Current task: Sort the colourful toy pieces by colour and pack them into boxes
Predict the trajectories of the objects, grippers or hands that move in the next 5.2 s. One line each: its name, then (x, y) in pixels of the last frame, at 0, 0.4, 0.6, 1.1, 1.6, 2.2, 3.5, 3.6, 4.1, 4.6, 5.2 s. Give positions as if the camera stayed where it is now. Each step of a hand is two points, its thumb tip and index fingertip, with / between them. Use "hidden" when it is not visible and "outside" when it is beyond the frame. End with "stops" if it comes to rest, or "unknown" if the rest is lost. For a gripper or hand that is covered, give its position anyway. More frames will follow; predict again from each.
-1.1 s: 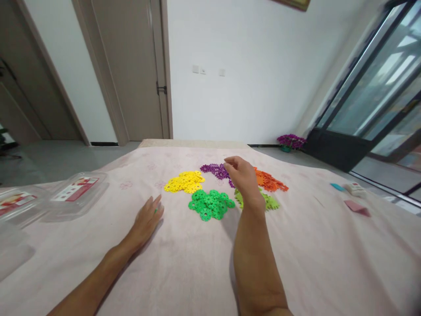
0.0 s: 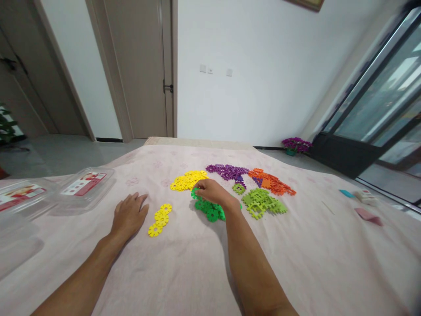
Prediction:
bunch of yellow snowflake pieces: (162, 215) (162, 215) (162, 215) (162, 215) (162, 215) (163, 214) (168, 208) (178, 191) hidden hidden hidden
yellow snowflake piece: (155, 231) (155, 231) (155, 231) (155, 231) (155, 231) (155, 231) (155, 231) (155, 231) (154, 230) (191, 183) hidden
lime green gear piece: (239, 188) (241, 184) (243, 182) (245, 178) hidden hidden hidden hidden hidden hidden hidden
right hand: (199, 194)/(195, 195) (233, 185)/(232, 180) (237, 189)/(235, 186) (247, 184)/(247, 177) (190, 189)/(185, 183) (171, 210)/(171, 204) (168, 209)/(170, 204) (178, 196)/(180, 190) (151, 237)/(151, 222) (187, 188)/(185, 180) (217, 188)/(218, 179)

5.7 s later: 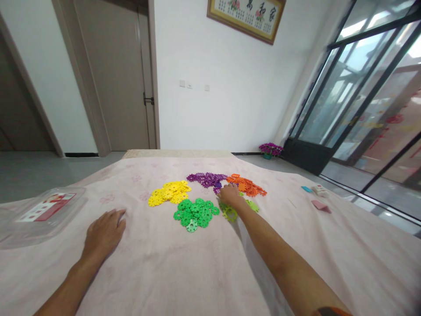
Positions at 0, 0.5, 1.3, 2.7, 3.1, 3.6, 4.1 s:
clear plastic box: (47, 216) (47, 216) (47, 216) (55, 210) (115, 219) (126, 230) (126, 257)
clear lid with red and white label: (46, 207) (46, 207) (46, 207) (56, 200) (114, 208) (126, 219) (129, 240)
left hand: (123, 219)/(124, 211) (124, 219)/(124, 212) (124, 219)/(124, 211) (69, 211)/(75, 205) (101, 230)/(118, 217) (100, 222)/(94, 210) (130, 220)/(135, 206)

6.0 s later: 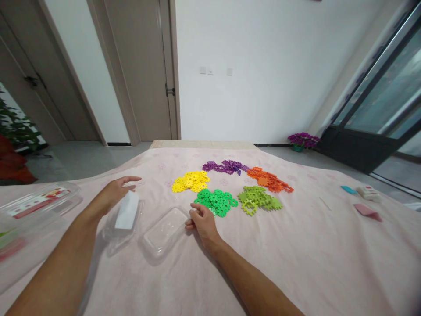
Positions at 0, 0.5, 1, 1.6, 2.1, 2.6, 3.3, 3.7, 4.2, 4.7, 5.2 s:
clear plastic box: (166, 233) (168, 221) (168, 221) (168, 221) (164, 218) (166, 216) stops
handful of green snowflake pieces: hidden hidden (216, 201) (224, 192) (183, 209) (171, 218) (171, 218) (171, 218) (171, 218) (171, 218) hidden
handful of green snowflake pieces: hidden hidden hidden hidden hidden hidden hidden (221, 200) (226, 195) (188, 205) (178, 215)
left hand: (138, 189)/(140, 179) (149, 208)/(151, 201) (169, 194)/(168, 190) (165, 201)/(167, 194) stops
right hand: (189, 211)/(191, 205) (197, 206)/(193, 203) (213, 204)/(211, 195) (227, 190)/(226, 188) (190, 196)/(187, 192) (216, 201)/(216, 189) unknown

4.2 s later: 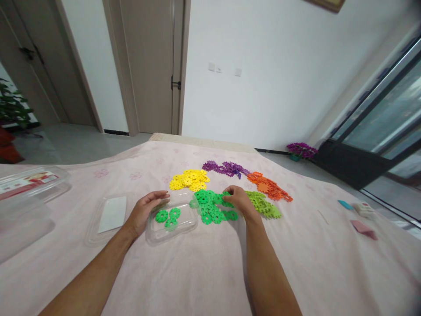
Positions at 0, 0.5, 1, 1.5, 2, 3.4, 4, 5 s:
clear plastic box: (172, 221) (171, 221) (171, 220) (171, 219) (170, 219) (166, 215) stops
handful of green snowflake pieces: (226, 198) (186, 205) (174, 215) (174, 215) (174, 215) hidden hidden hidden
handful of green snowflake pieces: hidden hidden (207, 200) (208, 197) (216, 195) (170, 211) hidden hidden
right hand: (224, 199)/(224, 196) (188, 198)/(190, 192) (204, 200)/(212, 189) (205, 201)/(210, 190) (214, 193)/(218, 186) (198, 198)/(205, 187) (198, 198)/(203, 193) (199, 205)/(202, 196)

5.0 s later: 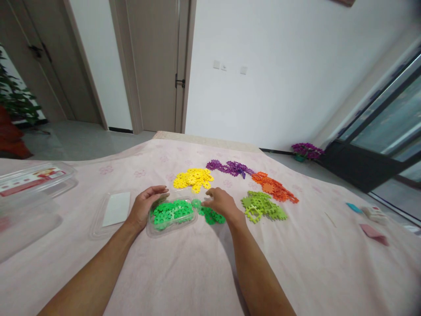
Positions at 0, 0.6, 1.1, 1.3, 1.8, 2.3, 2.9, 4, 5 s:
handful of green snowflake pieces: (205, 209) (204, 208) (191, 200) hidden hidden hidden hidden hidden hidden
handful of green snowflake pieces: hidden hidden hidden (227, 216) (230, 216) (218, 213) (218, 192) hidden hidden
handful of green snowflake pieces: hidden (210, 219) (210, 219) (210, 219) (210, 219) (210, 219) (210, 219) (200, 207) (202, 187)
right hand: (203, 204)/(206, 196) (205, 212)/(206, 205) (197, 190)/(198, 187) (210, 197)/(210, 190) (228, 223)/(224, 210) (220, 225)/(215, 211) (212, 199)/(215, 194) (203, 218)/(201, 206) (198, 188)/(202, 183)

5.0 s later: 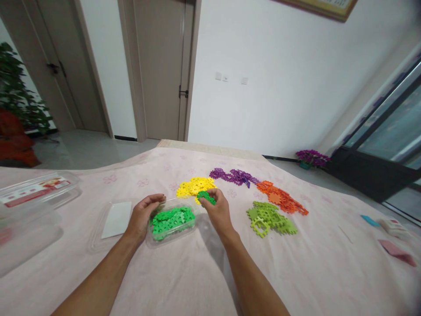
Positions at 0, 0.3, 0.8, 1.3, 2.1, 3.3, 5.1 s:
clear lid with red and white label: (114, 223) (114, 223) (116, 223) (132, 217) (169, 214) (168, 219) (173, 213)
left hand: (162, 202)/(162, 197) (151, 198)/(153, 191) (108, 211)/(104, 202) (124, 207)/(119, 211) (179, 228)/(185, 224) (155, 211)/(148, 224) (151, 206)/(145, 197)
right hand: (201, 199)/(206, 193) (201, 202)/(200, 197) (196, 210)/(194, 205) (194, 210)/(190, 208) (196, 199)/(190, 207) (192, 207)/(189, 212) (197, 210)/(197, 202)

